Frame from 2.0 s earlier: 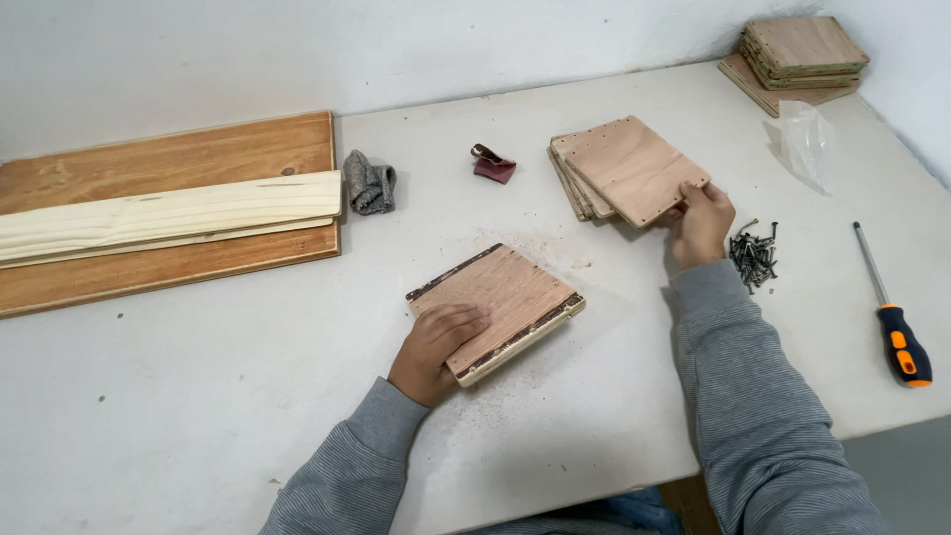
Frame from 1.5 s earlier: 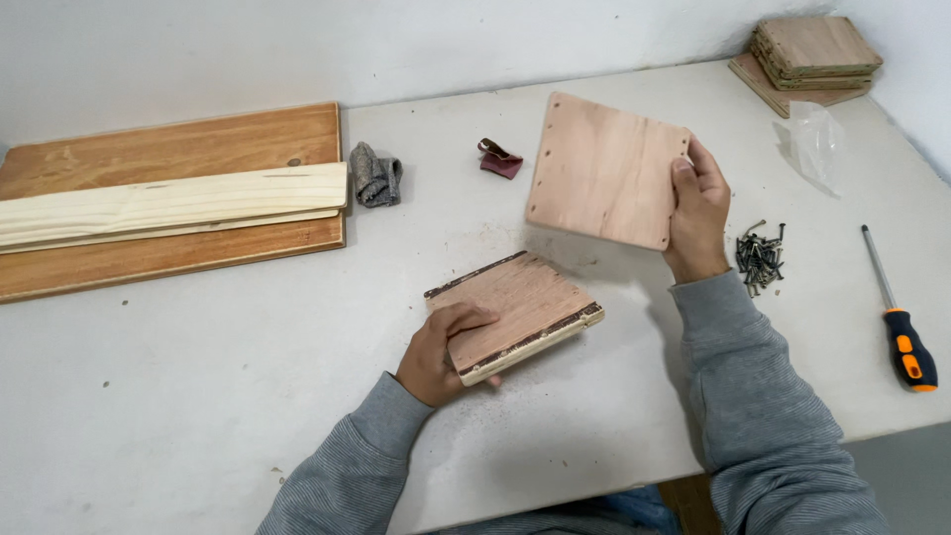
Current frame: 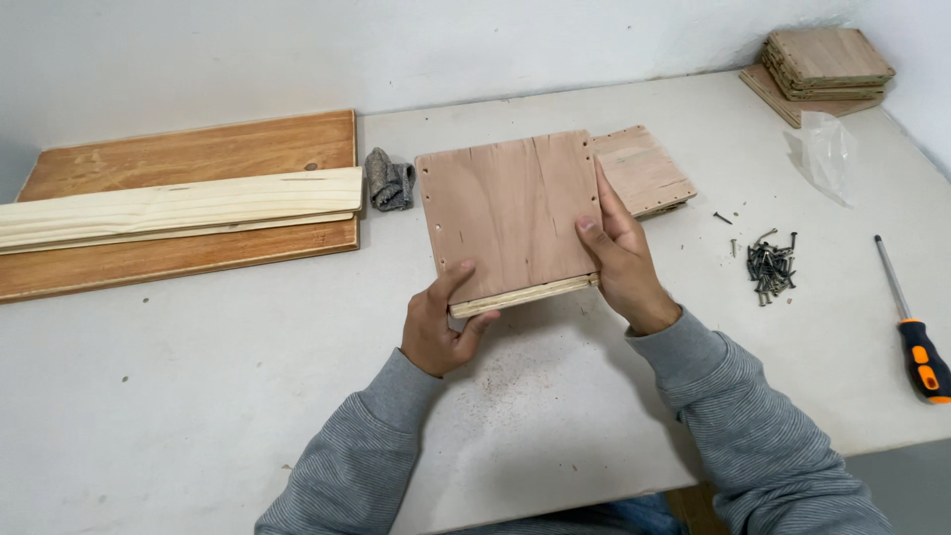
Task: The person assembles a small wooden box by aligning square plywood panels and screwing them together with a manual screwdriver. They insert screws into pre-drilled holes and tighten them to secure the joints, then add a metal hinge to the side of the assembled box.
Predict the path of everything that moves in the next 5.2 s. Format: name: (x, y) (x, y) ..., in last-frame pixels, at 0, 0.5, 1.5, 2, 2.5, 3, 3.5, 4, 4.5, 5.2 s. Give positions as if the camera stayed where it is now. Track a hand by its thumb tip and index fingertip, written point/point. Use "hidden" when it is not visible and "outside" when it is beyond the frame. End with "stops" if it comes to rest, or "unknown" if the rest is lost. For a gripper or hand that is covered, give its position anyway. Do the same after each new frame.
square plywood panel with drilled holes: (510, 215) (506, 195) (495, 203) (497, 191) (489, 187) (480, 183) (473, 190) (473, 192) (466, 193) (449, 202)
thick square plywood panel: (523, 296) (519, 269) (515, 270) (515, 265) (514, 261) (512, 263) (515, 266) (515, 265) (510, 268) (499, 277)
left hand: (497, 314)/(470, 260) (493, 289)/(469, 242) (497, 286)/(475, 252) (498, 289)/(486, 241) (497, 283)/(490, 248) (497, 283)/(493, 254) (496, 277)/(482, 251) (496, 278)/(481, 253) (486, 271)/(468, 246) (467, 284)/(443, 258)
right hand: (585, 211)/(598, 158) (586, 192)/(592, 145) (615, 209)/(553, 203) (622, 201)/(556, 212) (615, 191)/(556, 203) (610, 186)/(549, 201) (594, 181)/(549, 198) (599, 180)/(544, 197) (607, 185)/(573, 160) (786, 235)/(794, 220)

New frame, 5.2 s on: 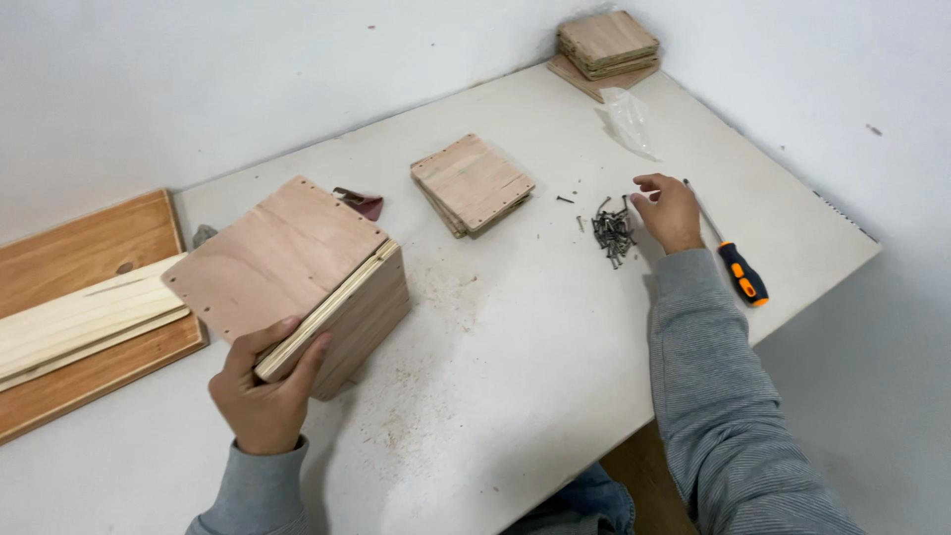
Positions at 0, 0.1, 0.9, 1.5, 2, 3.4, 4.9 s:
square plywood panel with drilled holes: (276, 262) (267, 265) (293, 247) stops
thick square plywood panel: (358, 321) (353, 320) (375, 305) (373, 304) (374, 304) (375, 298) (376, 272)
pile of dark screws: (612, 232) (612, 232) (610, 234) (560, 241) (553, 250) stops
left hand: (325, 338)/(287, 321) (316, 340)/(278, 328) (337, 325)/(302, 309) (342, 326)/(307, 309) (342, 325)/(308, 309) (353, 309)/(316, 299) (361, 299)/(328, 283)
right hand: (630, 195)/(633, 180) (622, 195)/(628, 177) (592, 246)/(582, 221) (545, 245)/(540, 242) (566, 226)/(566, 223) (564, 228)/(563, 229) (370, 298)/(362, 298)

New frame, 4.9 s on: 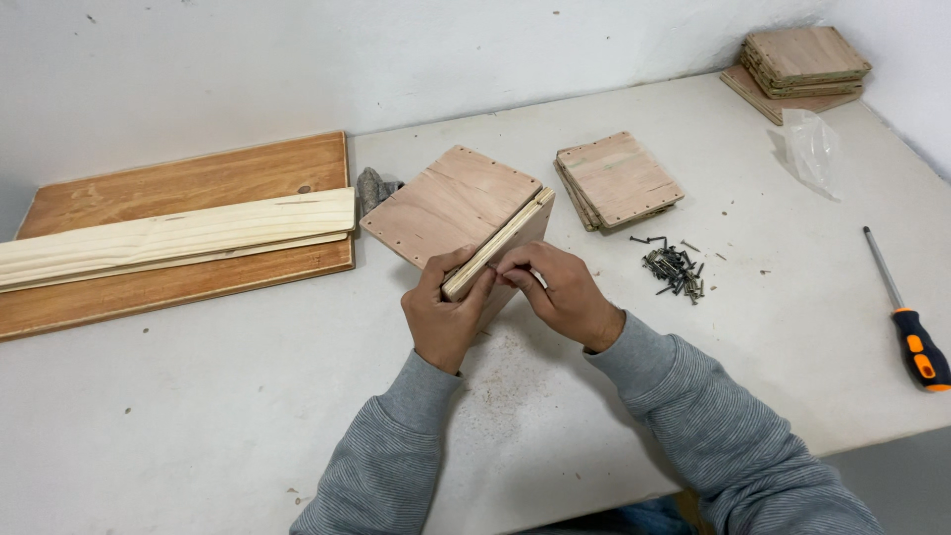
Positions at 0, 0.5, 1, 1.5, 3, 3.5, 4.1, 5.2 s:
right hand: (505, 269)/(496, 267) (496, 276)/(495, 266) (493, 272)/(504, 274) (487, 270)/(512, 286) (489, 275)/(511, 291) (483, 271)/(504, 294) (482, 269)/(507, 290) (477, 281)/(503, 281)

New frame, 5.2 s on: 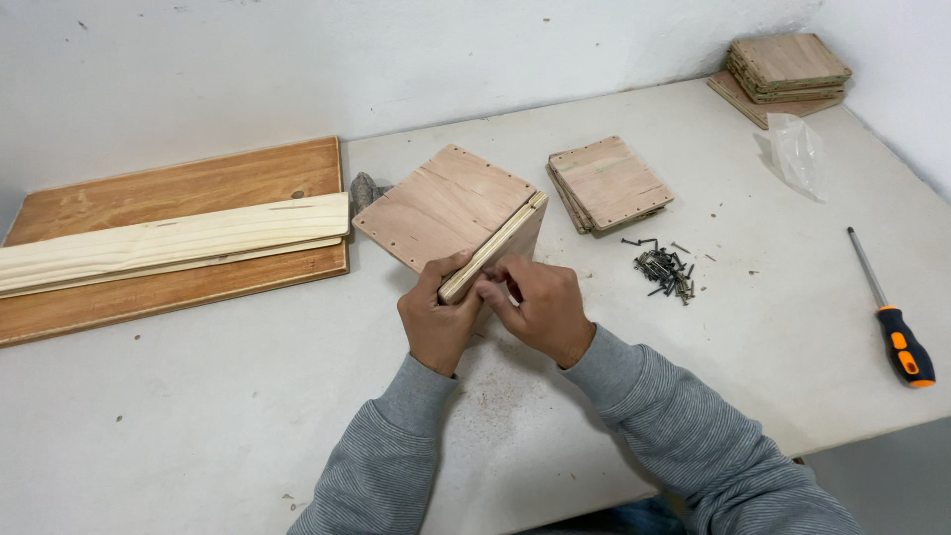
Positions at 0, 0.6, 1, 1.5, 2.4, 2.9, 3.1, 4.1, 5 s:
square plywood panel with drilled holes: (444, 208) (448, 207) (434, 206) (427, 201) (411, 200) stops
thick square plywood panel: (513, 245) (514, 243) (495, 263) (487, 260) (476, 261) stops
single dark screw: (493, 276) (483, 266) (476, 259) (458, 240) (445, 238) (446, 238) (445, 238) (432, 235) (436, 235)
black and orange screwdriver: (887, 311) (887, 311) (887, 311) (899, 311) (579, 265) (583, 267) (581, 268) (546, 266) (560, 279)
left hand: (487, 272)/(469, 255) (490, 272)/(472, 254) (476, 264)/(454, 247) (459, 245)/(438, 233) (447, 243)/(427, 231) (445, 243)/(423, 228) (444, 243)/(423, 229) (437, 241)/(409, 224) (440, 239)/(412, 223)
right hand: (474, 283)/(499, 283) (488, 265)/(507, 288) (606, 242)/(620, 246) (891, 360)/(937, 337) (671, 279)/(701, 259) (672, 287)/(703, 270) (672, 292)/(701, 274) (611, 301)/(647, 259) (586, 331)/(596, 313)

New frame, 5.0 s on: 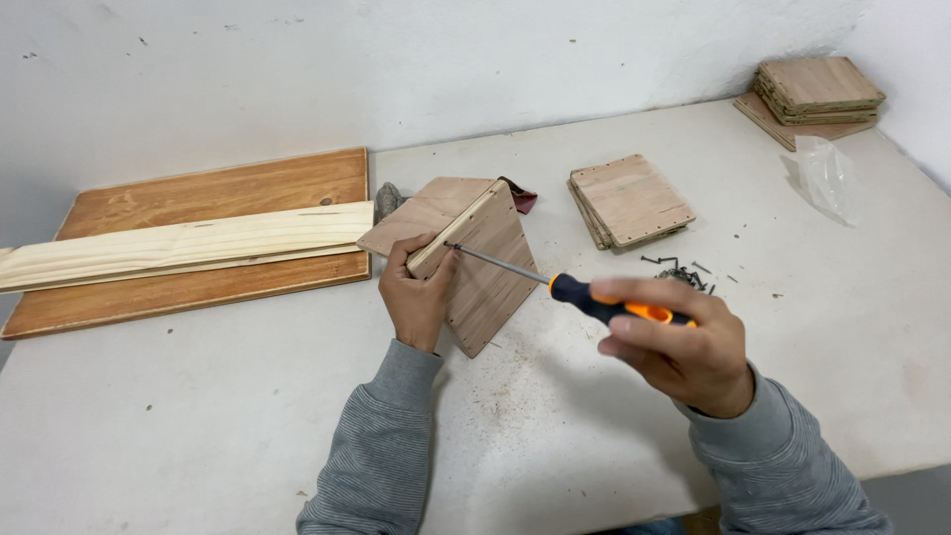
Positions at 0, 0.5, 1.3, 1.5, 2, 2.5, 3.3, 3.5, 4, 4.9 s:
square plywood panel with drilled holes: (426, 214) (415, 216) stops
black and orange screwdriver: (560, 287) (541, 261) (539, 271) (532, 270) (549, 264) (543, 274) (557, 262) (545, 275) stops
right hand: (593, 343)/(603, 326) (580, 271)/(623, 245) (584, 287)/(603, 272) (583, 285)/(592, 258) (596, 267)/(626, 237) (606, 297)/(602, 279) (610, 294)/(634, 251) (600, 305)/(601, 286) (604, 300)/(610, 265) (610, 298)/(617, 258)

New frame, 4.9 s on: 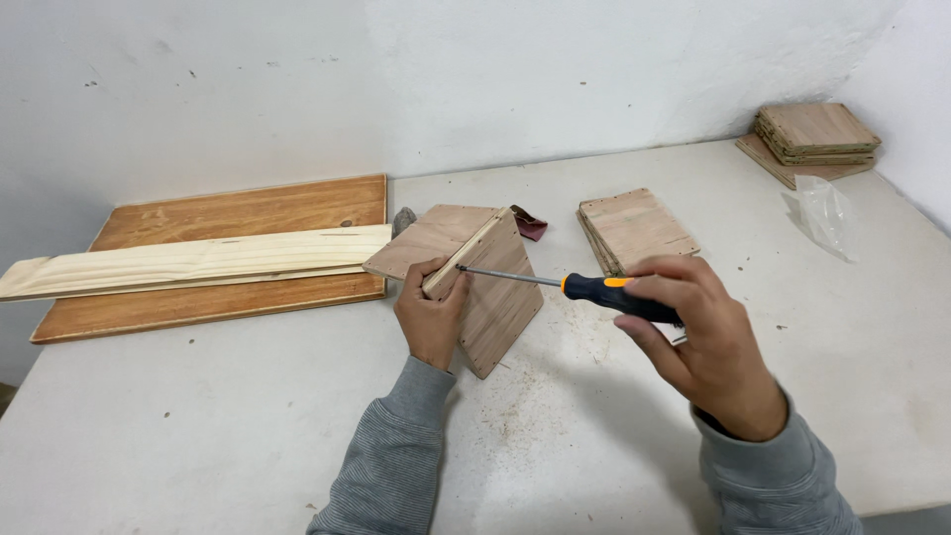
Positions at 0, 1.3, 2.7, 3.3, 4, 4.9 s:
square plywood panel with drilled holes: (431, 239) (428, 236) (416, 245) (421, 246) (450, 240) (482, 236)
thick square plywood panel: (496, 294) (494, 291) (489, 292) (491, 293) (513, 295) (523, 299)
single dark screw: (462, 267) (463, 266) (455, 267) (459, 266) (487, 276) (499, 287)
black and orange screwdriver: (572, 285) (576, 288) (573, 295) (572, 304) (570, 182) (540, 186)
left hand: (469, 273)/(444, 259) (466, 273)/(449, 262) (464, 273)/(440, 262) (466, 275)/(443, 262) (496, 287)/(473, 274) (507, 289)/(460, 243)
right hand: (621, 318)/(628, 280) (635, 315)/(662, 277) (611, 327)/(628, 304) (610, 337)/(594, 306) (556, 206)/(555, 215) (531, 213)/(526, 201)

